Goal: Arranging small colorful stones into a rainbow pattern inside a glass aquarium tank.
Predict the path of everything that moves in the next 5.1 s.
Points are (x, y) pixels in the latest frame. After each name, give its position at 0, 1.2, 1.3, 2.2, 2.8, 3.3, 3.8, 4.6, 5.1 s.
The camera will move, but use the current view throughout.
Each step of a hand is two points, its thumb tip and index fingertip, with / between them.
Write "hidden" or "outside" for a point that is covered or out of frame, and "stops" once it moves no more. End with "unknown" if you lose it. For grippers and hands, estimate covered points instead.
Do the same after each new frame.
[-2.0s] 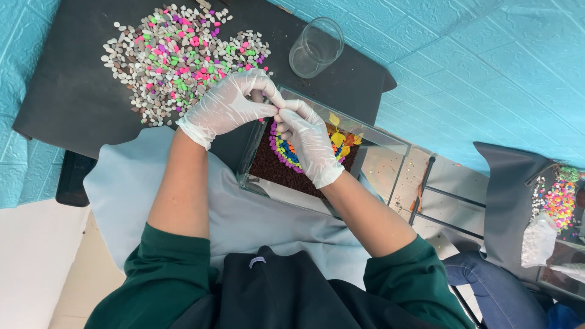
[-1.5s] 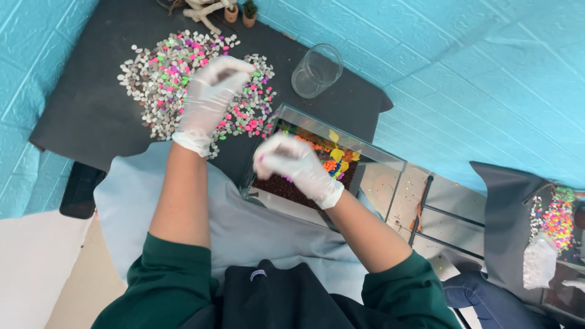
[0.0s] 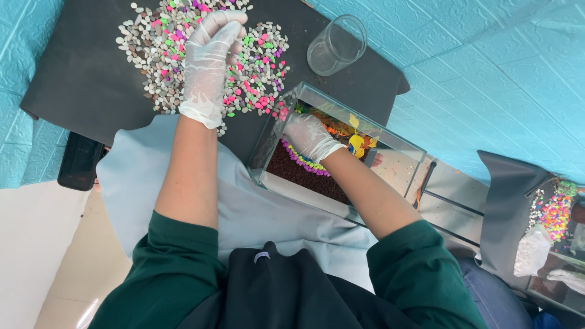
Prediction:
small purple stone: hidden hidden hidden hidden hidden (273, 83) (302, 107) hidden hidden
left hand: (237, 27)/(244, 18) outside (148, 5)/outside (192, 61)/(192, 60) (200, 58)/(199, 57) (270, 85)/(273, 74) (300, 103)/(303, 97) (270, 71)/(273, 75) (273, 69)/(271, 74)
right hand: (290, 130)/(283, 132) (280, 133)/(283, 128) (280, 134)/(283, 128) (280, 138)/(285, 134) (281, 142)/(285, 137) (296, 122)/(292, 130) (301, 107)/(301, 97) (292, 146)/(282, 148) (293, 145)/(287, 150)

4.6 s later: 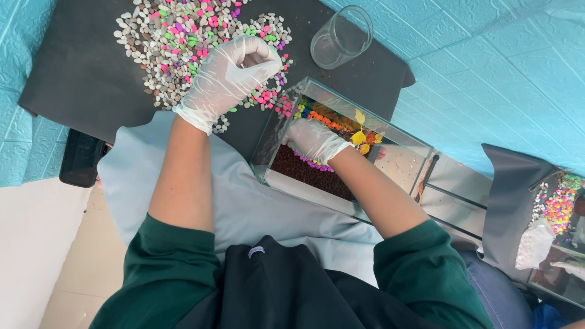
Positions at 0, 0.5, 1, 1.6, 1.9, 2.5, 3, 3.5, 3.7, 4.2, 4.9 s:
left hand: (273, 66)/(276, 70) (276, 64)/(274, 69) (274, 64)/(275, 69) (270, 62)/(271, 64) (270, 61)/(271, 66) (264, 53)/(262, 66) (252, 40)/(252, 50) stops
right hand: (294, 141)/(285, 143) (296, 141)/(289, 145) (295, 136)/(293, 141) (288, 143)/(281, 138) (288, 140)/(285, 136) (294, 137)/(289, 139) (295, 143)/(296, 146) (294, 116)/(299, 114) (297, 117)/(296, 115) (291, 133)/(292, 139) (301, 140)/(299, 146)

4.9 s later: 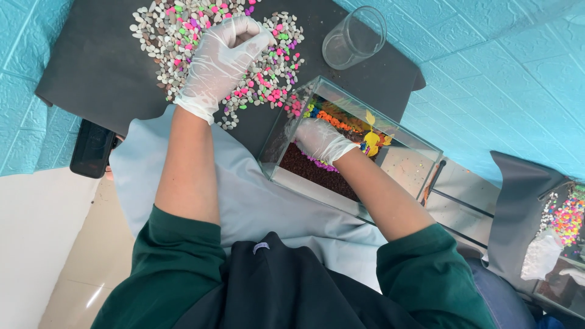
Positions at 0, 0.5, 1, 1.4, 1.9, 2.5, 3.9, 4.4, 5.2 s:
left hand: (267, 39)/(267, 47) (268, 37)/(266, 46) (268, 38)/(266, 48) (267, 38)/(266, 49) (268, 39)/(265, 49) (267, 40)/(264, 51) (263, 47)/(263, 61) (245, 58)/(257, 56) (219, 76)/(223, 75)
right hand: (308, 139)/(307, 145) (304, 143)/(298, 144) (307, 143)/(295, 143) (311, 142)/(308, 146) (310, 146)/(304, 148) (308, 144)/(300, 145) (294, 137)/(297, 138) stops

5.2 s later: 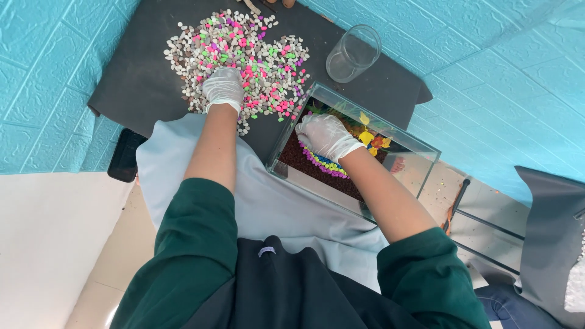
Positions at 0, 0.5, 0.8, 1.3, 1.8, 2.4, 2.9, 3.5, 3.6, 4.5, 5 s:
small purple stone: hidden hidden (291, 78) (303, 98) hidden hidden hidden hidden hidden hidden hidden
left hand: (235, 87)/(240, 86) (256, 85)/(252, 82) (287, 77)/(295, 70) (304, 95)/(306, 93) (286, 69)/(286, 71) (280, 66)/(280, 68) (227, 68)/(240, 70) (240, 74)/(242, 69) (241, 75)/(242, 70) (310, 98)/(308, 82) (316, 102)/(306, 85)
right hand: (300, 139)/(304, 136) (299, 144)/(305, 142) (303, 107)/(299, 111) (302, 100)/(305, 93) (309, 144)/(302, 145) (316, 142)/(314, 143) (307, 134)/(309, 137) (303, 141)/(306, 137) (302, 141)/(306, 137) (302, 91)/(307, 81) (305, 96)/(310, 89)

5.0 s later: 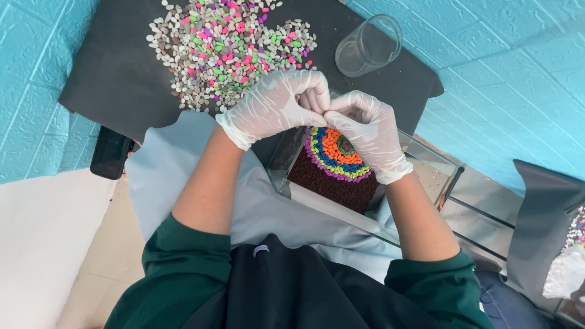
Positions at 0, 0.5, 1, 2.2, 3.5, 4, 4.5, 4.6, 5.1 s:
left hand: (339, 126)/(326, 105) (308, 77)/(312, 76) (300, 72)/(304, 73) (296, 68)/(299, 73) (294, 67)/(293, 69) (292, 66)/(296, 67) (289, 66)/(295, 68) (289, 65)/(293, 69) (285, 60)/(288, 63)
right hand: (324, 115)/(329, 106) (320, 155)/(314, 155) (313, 133)/(314, 131) (315, 147)/(310, 149) (307, 156)/(300, 148) (309, 154)/(307, 151) (310, 148)/(302, 148) (306, 153)/(300, 148) (309, 148)/(309, 151)

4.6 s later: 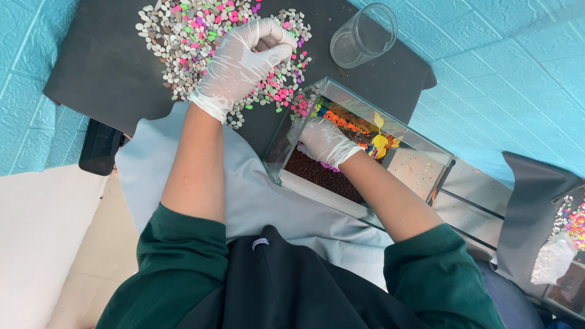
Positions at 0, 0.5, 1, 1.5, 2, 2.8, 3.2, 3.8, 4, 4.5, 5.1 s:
left hand: (286, 50)/(291, 55) (283, 45)/(286, 48) (278, 43)/(281, 47) (280, 42)/(280, 49) (279, 42)/(279, 48) (278, 41)/(279, 44) (276, 41)/(278, 43) (276, 41)/(277, 44) (276, 42)/(278, 43) (276, 40)/(279, 38) (274, 41)/(276, 43)
right hand: (302, 144)/(296, 139) (305, 140)/(305, 143) (306, 132)/(305, 135) (304, 138)/(297, 137) (303, 138)/(301, 136) (305, 118)/(315, 117) (306, 119)/(310, 115) (305, 123)/(297, 125) (309, 122)/(300, 123) (306, 123)/(307, 124) (316, 123)/(308, 123)

